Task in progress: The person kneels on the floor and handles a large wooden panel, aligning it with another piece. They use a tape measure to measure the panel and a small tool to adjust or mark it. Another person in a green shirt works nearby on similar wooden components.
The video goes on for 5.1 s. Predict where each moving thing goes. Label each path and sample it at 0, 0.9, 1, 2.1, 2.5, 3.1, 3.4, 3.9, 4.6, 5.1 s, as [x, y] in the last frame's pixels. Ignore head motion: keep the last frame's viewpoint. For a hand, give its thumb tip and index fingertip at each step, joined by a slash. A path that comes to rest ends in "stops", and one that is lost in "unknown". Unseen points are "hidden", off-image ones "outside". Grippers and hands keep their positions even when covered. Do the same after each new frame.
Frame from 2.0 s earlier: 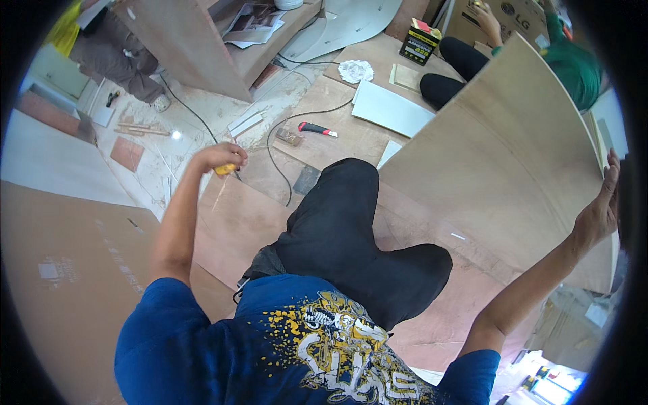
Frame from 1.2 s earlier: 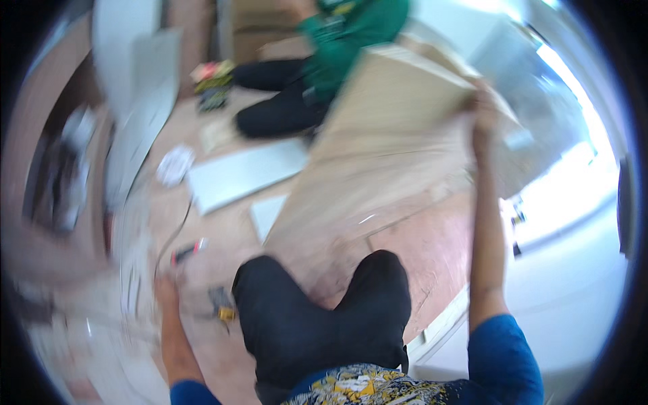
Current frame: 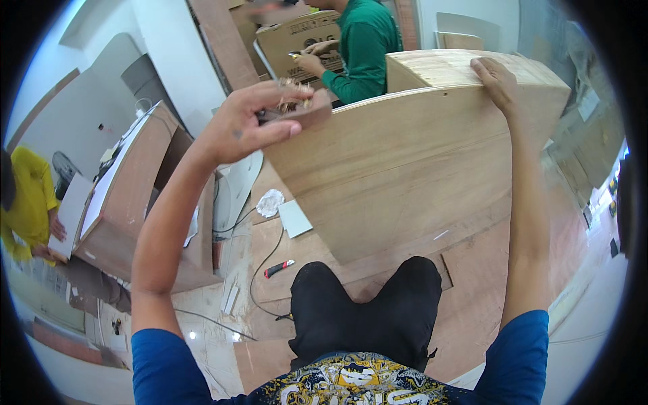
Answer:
small wooden hand plane: [299, 109] [427, 72] [423, 72] [286, 119] [435, 78] [385, 86] [311, 61] [366, 93] [270, 120] [339, 97]
left hand: [297, 128]/[306, 93] [430, 89]/[429, 65] [421, 87]/[421, 63] [302, 136]/[309, 101] [432, 94]/[435, 70] [389, 104]/[394, 76] [323, 82]/[326, 57] [379, 108]/[386, 82] [279, 135]/[281, 104] [348, 114]/[355, 83]
right hand: [475, 60]/[476, 61] [491, 65]/[486, 50] [493, 65]/[487, 51] [501, 69]/[495, 54] [492, 63]/[487, 50] [486, 63]/[484, 52] [499, 68]/[494, 59] [493, 65]/[491, 56] [479, 63]/[479, 64] [487, 69]/[480, 63]

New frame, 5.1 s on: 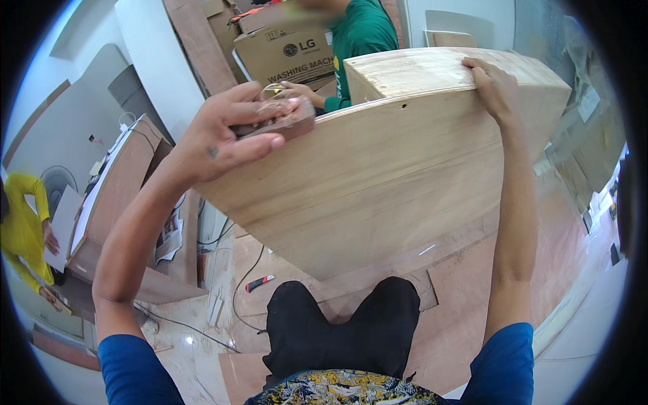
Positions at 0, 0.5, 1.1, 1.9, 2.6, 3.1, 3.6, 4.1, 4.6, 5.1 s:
small wooden hand plane: [277, 119] [466, 16] [268, 129] [213, 144] [318, 103] [459, 33] [299, 111] [470, 35] [249, 137] [478, 82]
left hand: [279, 144]/[291, 102] [500, 45]/[480, 38] [278, 148]/[287, 107] [221, 164]/[231, 124] [322, 120]/[327, 86] [475, 58]/[456, 49] [307, 133]/[313, 92] [477, 41]/[465, 31] [257, 161]/[262, 116] [477, 97]/[472, 75]
right hand: [475, 67]/[467, 60] [480, 65]/[477, 47] [478, 66]/[474, 45] [484, 66]/[482, 43] [483, 55]/[487, 38] [497, 56]/[500, 39] [484, 65]/[480, 41] [508, 49]/[502, 38] [489, 54]/[484, 41] [520, 53]/[512, 38]

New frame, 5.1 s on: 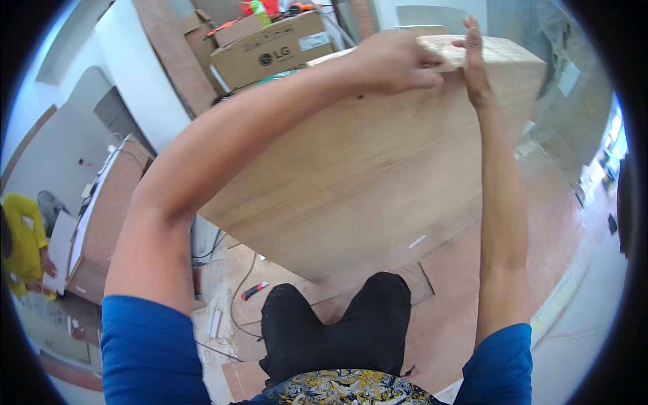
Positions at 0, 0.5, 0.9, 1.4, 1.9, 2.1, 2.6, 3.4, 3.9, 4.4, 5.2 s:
small wooden hand plane: [433, 67] [259, 119] [431, 51] [289, 89] [274, 88] [284, 77] [273, 74] [152, 132] [283, 264] [332, 255] [379, 257]
left hand: [433, 81]/[429, 61] [262, 138]/[269, 100] [436, 58]/[430, 43] [297, 74]/[299, 71] [279, 71]/[285, 67] [279, 59]/[285, 61] [261, 54]/[273, 64] [141, 132]/[154, 107] [293, 292]/[256, 197] [340, 277]/[328, 199] [381, 282]/[390, 218]
right hand: [477, 31]/[472, 19] [447, 38]/[452, 23] [462, 33]/[458, 22] [449, 53]/[441, 50] [311, 180]/[305, 179] [433, 93]/[426, 82] [359, 118]/[357, 89] [377, 76]/[374, 72] [292, 283]/[286, 243] [422, 234]/[426, 230] [390, 266]/[389, 261]

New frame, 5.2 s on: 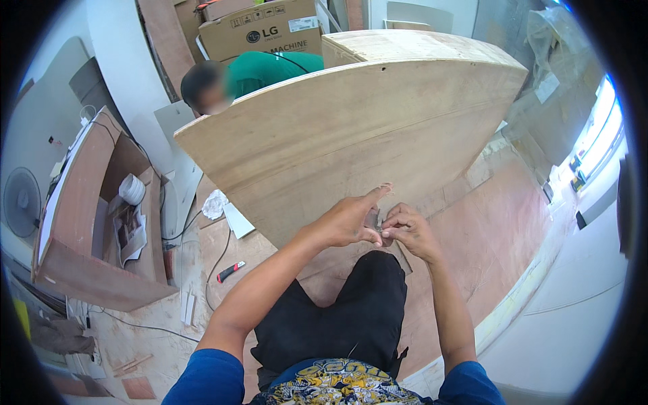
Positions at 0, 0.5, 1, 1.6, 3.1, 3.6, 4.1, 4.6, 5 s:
small wooden hand plane: [377, 223] [348, 216] [343, 253] [350, 274] [107, 155] [375, 324] [474, 250] [520, 150] [559, 160]
left hand: [381, 246]/[388, 184] [352, 211]/[350, 207] [335, 245]/[344, 245] [343, 294]/[365, 254] [123, 156]/[123, 136] [394, 321]/[381, 309] [478, 228]/[457, 248] [519, 144]/[516, 153] [553, 152]/[557, 163]
right hand: [386, 232]/[385, 228] [452, 205]/[452, 200] [303, 115]/[297, 73] [378, 77]/[382, 54] [429, 113]/[401, 85] [560, 126]/[545, 123] [567, 162]/[563, 163] [572, 157]/[569, 161] [559, 121]/[557, 123]

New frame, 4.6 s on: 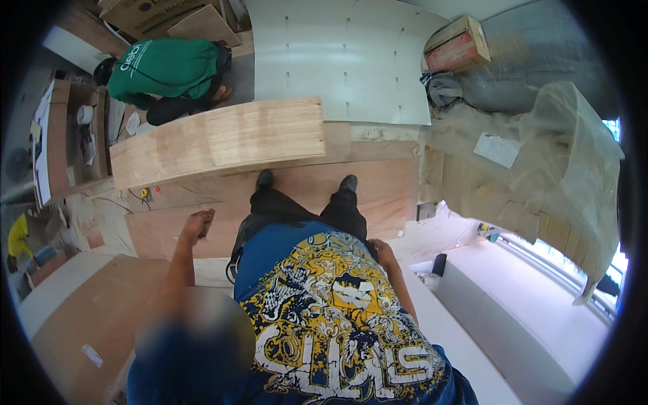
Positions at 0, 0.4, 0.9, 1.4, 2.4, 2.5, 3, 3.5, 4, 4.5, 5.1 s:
small wooden hand plane: [206, 224] [259, 247] [295, 226] [308, 224] [194, 176] [178, 179] [166, 186] [149, 187] [131, 196] [117, 191] [138, 192]
left hand: [211, 219]/[211, 220] [263, 238]/[263, 245] [296, 219]/[294, 222] [300, 218]/[296, 220] [202, 167]/[184, 184] [185, 171]/[170, 186] [171, 177]/[159, 190] [153, 181]/[145, 194] [134, 191]/[125, 199] [118, 184]/[112, 193] [141, 188]/[132, 196]
right hand: [371, 245]/[369, 241] [436, 200]/[436, 196] [384, 105]/[380, 101] [275, 113]/[260, 114] [220, 139]/[204, 145] [187, 141]/[177, 146] [120, 185]/[116, 182] [114, 174]/[117, 172] stops

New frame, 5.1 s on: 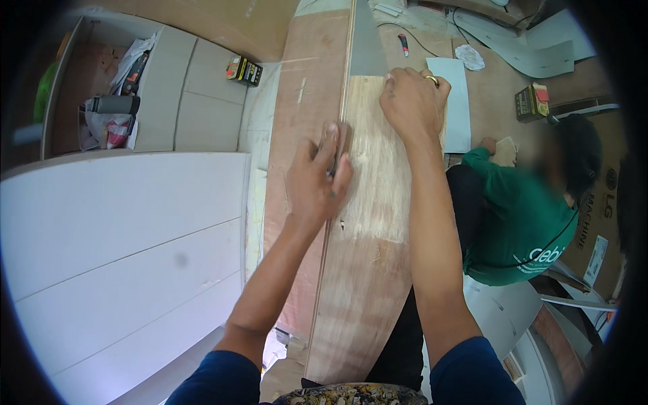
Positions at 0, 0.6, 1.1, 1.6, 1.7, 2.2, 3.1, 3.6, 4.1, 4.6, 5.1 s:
small wooden hand plane: [336, 149] [336, 14] [345, 161] [326, 106] [322, 95] [353, 141] [342, 187] [337, 77] [333, 216] [329, 244] [325, 269]
left hand: [342, 158]/[332, 128] [346, 23]/[339, 17] [354, 170]/[345, 138] [328, 19]/[322, 19] [331, 100]/[319, 80] [363, 152]/[352, 124] [350, 197]/[342, 166] [340, 95]/[328, 72] [344, 227]/[336, 199] [342, 6]/[341, 5] [336, 278]/[329, 254]
right hand: [393, 81]/[394, 81] [409, 79]/[409, 79] [398, 83]/[398, 80] [397, 81]/[399, 81] [403, 78]/[404, 75] [404, 80]/[404, 77] [408, 80]/[407, 79] [405, 78]/[406, 78] [404, 76]/[406, 71] [399, 80]/[401, 78] [406, 75]/[410, 77]

